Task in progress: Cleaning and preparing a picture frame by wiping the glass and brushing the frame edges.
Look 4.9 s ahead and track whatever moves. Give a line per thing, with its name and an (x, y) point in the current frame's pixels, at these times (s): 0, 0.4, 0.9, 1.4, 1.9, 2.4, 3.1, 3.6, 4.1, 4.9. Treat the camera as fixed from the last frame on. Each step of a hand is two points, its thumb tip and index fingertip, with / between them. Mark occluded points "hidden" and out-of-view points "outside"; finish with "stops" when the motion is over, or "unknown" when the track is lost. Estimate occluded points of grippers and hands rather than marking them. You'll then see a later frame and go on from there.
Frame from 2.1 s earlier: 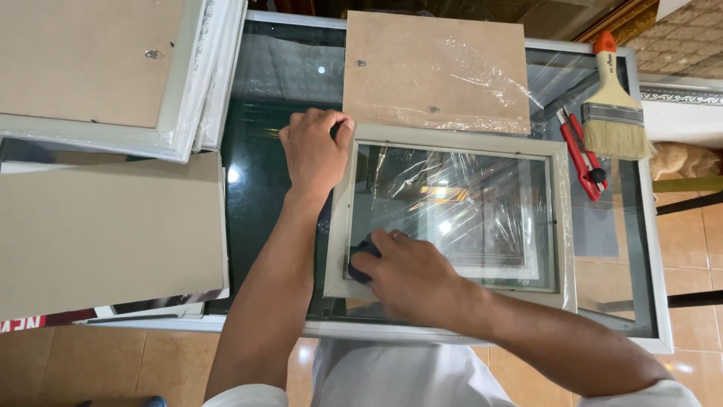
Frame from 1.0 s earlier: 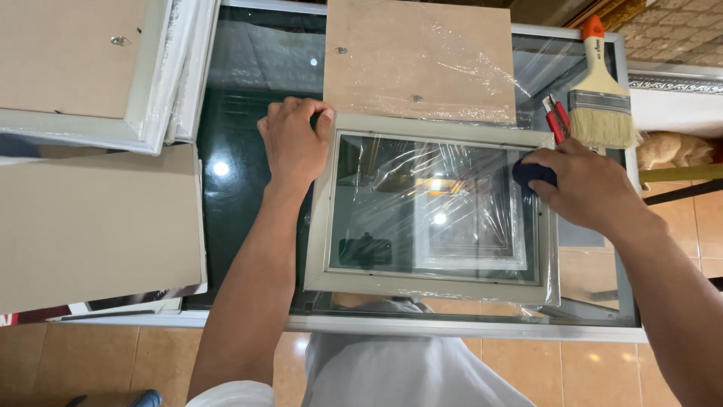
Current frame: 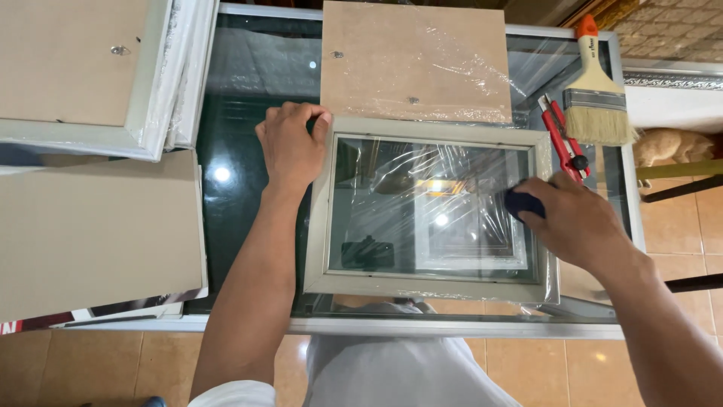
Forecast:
dark blue cloth: (523, 203) (519, 202) (343, 179) (443, 190) (452, 198) (397, 203) (345, 193) (518, 192) (367, 168) (337, 140)
right hand: (527, 220)/(521, 196) (524, 214)/(519, 193) (354, 194)/(344, 171) (434, 214)/(439, 174) (443, 217)/(474, 189) (400, 222)/(413, 192) (342, 213)/(361, 196) (513, 203)/(539, 193) (368, 187)/(385, 163) (345, 157)/(347, 131)

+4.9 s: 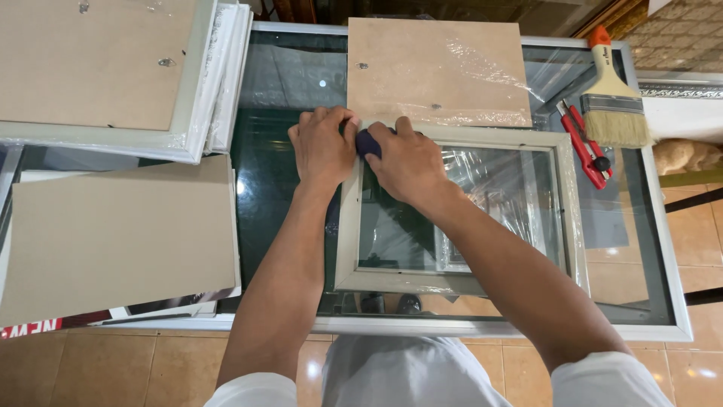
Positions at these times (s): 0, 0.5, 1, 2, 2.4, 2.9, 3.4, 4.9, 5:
dark blue cloth: (367, 144) (372, 246) (370, 149) (531, 157) (528, 157) (530, 254) (390, 233) (388, 128) (429, 130)
left hand: (355, 121)/(353, 124) (355, 122)/(352, 123) (355, 122)/(352, 123) (352, 121)/(351, 121) (351, 122)/(351, 122) (352, 119)/(349, 120) (353, 115)/(348, 118) (395, 140)/(372, 133) (436, 141)/(414, 137)
right hand: (375, 160)/(377, 135) (377, 267)/(368, 236) (379, 164)/(377, 136) (532, 172)/(531, 139) (531, 175)/(530, 144) (552, 277)/(521, 253) (421, 244)/(382, 229) (545, 133)/(548, 122) (548, 135)/(547, 124)

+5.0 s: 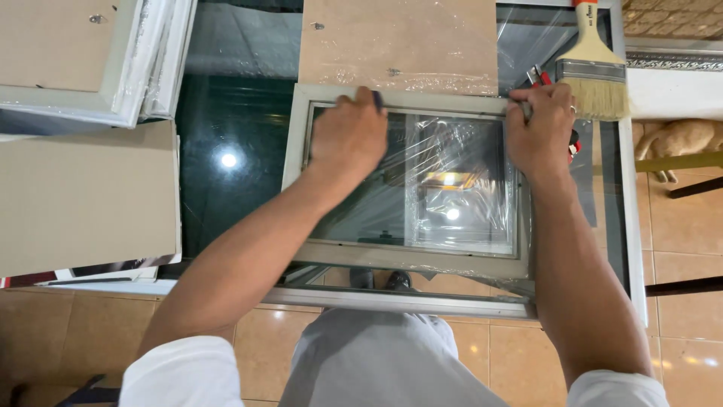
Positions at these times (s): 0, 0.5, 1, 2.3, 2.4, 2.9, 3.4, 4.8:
dark blue cloth: (376, 102) (511, 110) (327, 139) (339, 167) (316, 174) (455, 168) (452, 191) (477, 138)
left hand: (382, 113)/(363, 109) (500, 121)/(489, 119) (329, 126)/(303, 123) (349, 169)/(320, 160) (321, 169)/(289, 159) (451, 179)/(438, 177) (449, 211)/(438, 196) (480, 130)/(470, 119)
right hand: (509, 110)/(508, 97) (524, 110)/(513, 95) (527, 108)/(514, 97) (523, 108)/(511, 97) stops

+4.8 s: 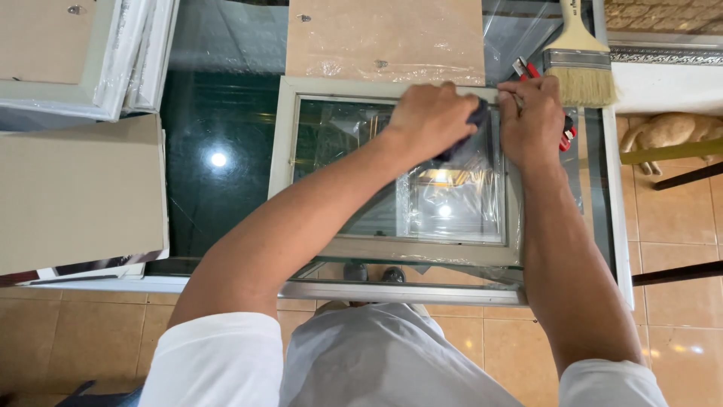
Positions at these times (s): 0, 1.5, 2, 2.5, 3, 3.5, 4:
dark blue cloth: (465, 129) (393, 151) (332, 114) (397, 206) (336, 173) (499, 120) (314, 117)
left hand: (468, 121)/(459, 110) (395, 166)/(383, 144) (330, 120)/(315, 101) (404, 216)/(394, 195) (344, 177)/(324, 175) (483, 132)/(479, 134) (317, 104)/(288, 108)
right hand: (506, 98)/(502, 91) (491, 103)/(499, 93) (492, 105)/(500, 95) (495, 101)/(504, 93) (485, 108)/(497, 97) (498, 109)/(493, 96) (501, 105)/(505, 78)

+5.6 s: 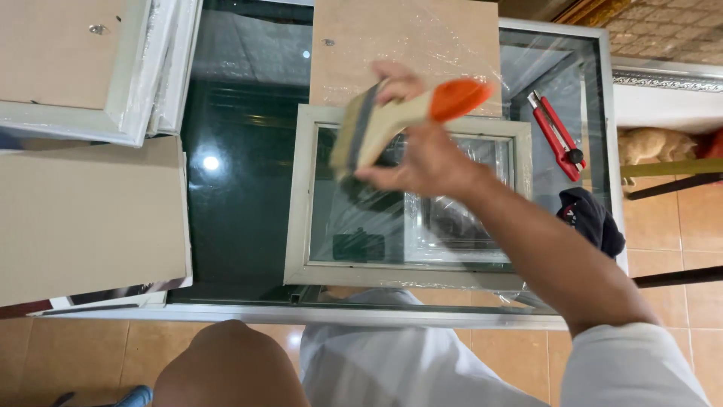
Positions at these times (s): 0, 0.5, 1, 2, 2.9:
paintbrush with orange-tipped handle: (386, 122) (532, 163) (448, 180) (560, 233) (406, 183)
right hand: (368, 169)/(385, 99) (504, 204)/(525, 154) (436, 227)/(442, 163) (535, 251)/(535, 222) (419, 199)/(412, 176)

